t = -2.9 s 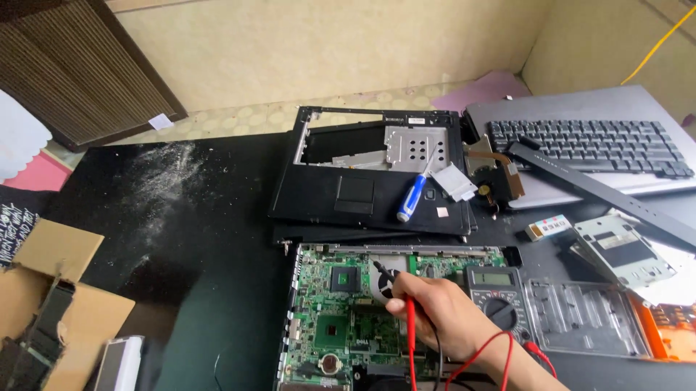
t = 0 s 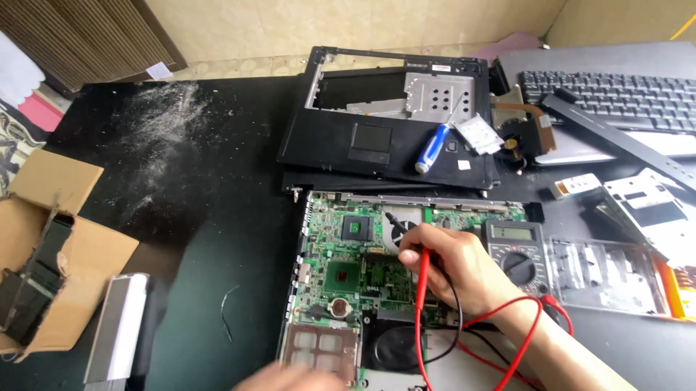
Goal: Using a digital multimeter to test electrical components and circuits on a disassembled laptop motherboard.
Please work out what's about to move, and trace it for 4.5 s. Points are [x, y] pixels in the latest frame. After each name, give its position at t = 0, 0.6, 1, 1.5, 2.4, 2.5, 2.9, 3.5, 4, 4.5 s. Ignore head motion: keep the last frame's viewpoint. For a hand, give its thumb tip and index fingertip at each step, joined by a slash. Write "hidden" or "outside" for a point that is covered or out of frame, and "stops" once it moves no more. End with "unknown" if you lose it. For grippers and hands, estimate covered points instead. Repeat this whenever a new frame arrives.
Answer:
red multimeter probe: [423, 272] [341, 200] [338, 210] [336, 217] [340, 230] [341, 231] [345, 224] [350, 230] stops
left hand: outside [311, 209]/[324, 235] [352, 219]/[336, 224] [348, 218]/[349, 217] [358, 226]/[353, 223] [360, 229]/[356, 224] [353, 223]/[360, 211] [359, 234]/[366, 218] stops
right hand: [406, 253]/[406, 254] [411, 242]/[408, 225] [402, 246]/[391, 232] stops

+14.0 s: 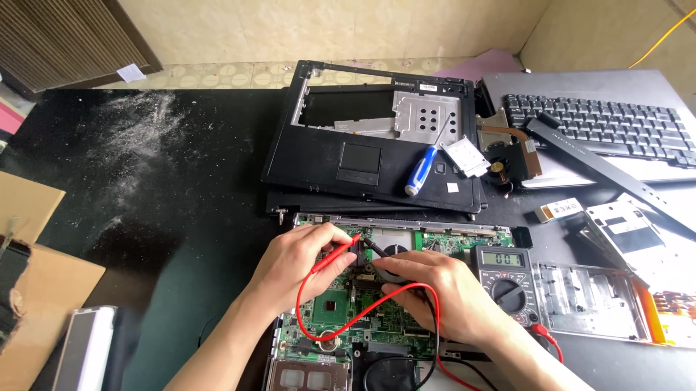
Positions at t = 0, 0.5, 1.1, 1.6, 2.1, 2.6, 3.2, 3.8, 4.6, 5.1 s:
right hand: [387, 288]/[375, 262] [387, 288]/[373, 262] [386, 285]/[374, 263] [388, 287]/[374, 264] [387, 287]/[375, 264] [388, 287]/[376, 264] [388, 287]/[376, 264] [390, 288]/[376, 265] [390, 283]/[376, 264] [399, 275]/[380, 249]

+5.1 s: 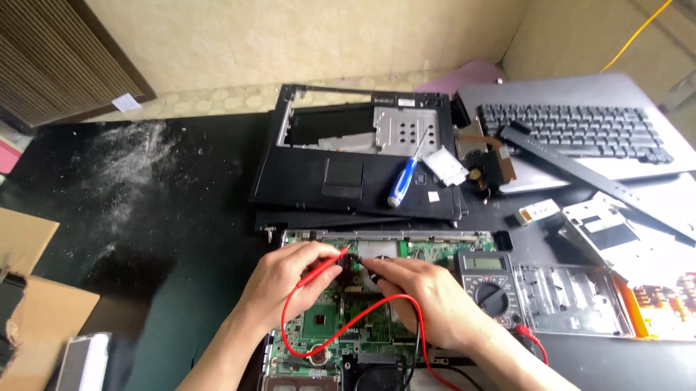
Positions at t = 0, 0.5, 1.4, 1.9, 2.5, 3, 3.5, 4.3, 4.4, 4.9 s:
black multimeter probe: [371, 272] [375, 278] [373, 281] [377, 282] [381, 262] [384, 257] [388, 255] [415, 263] [422, 258] [407, 256]
right hand: [382, 283]/[363, 259] [383, 289]/[367, 263] [380, 295]/[364, 265] [389, 293]/[365, 269] [388, 277]/[368, 270] [380, 264]/[368, 253] [386, 261]/[374, 246] [400, 261]/[394, 257] [410, 259]/[395, 252] [392, 263]/[385, 249]

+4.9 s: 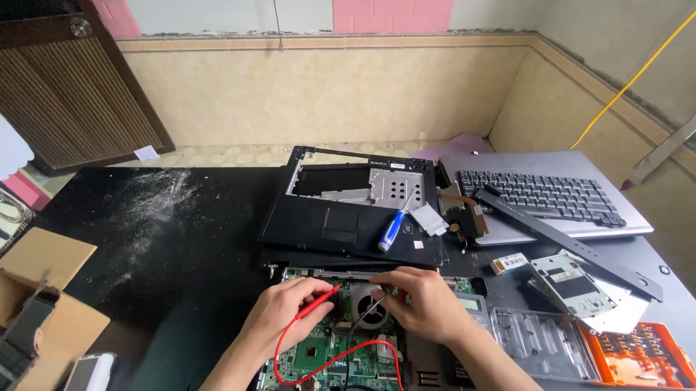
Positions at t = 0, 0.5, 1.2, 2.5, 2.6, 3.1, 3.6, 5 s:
black multimeter probe: [389, 289] [381, 300] [369, 298] stops
right hand: [377, 294]/[371, 282] [377, 304]/[354, 295] [366, 304]/[359, 287] [369, 304]/[360, 288] [369, 305]/[360, 288] [367, 304]/[359, 287] [367, 303]/[360, 287] [366, 305]/[383, 320]

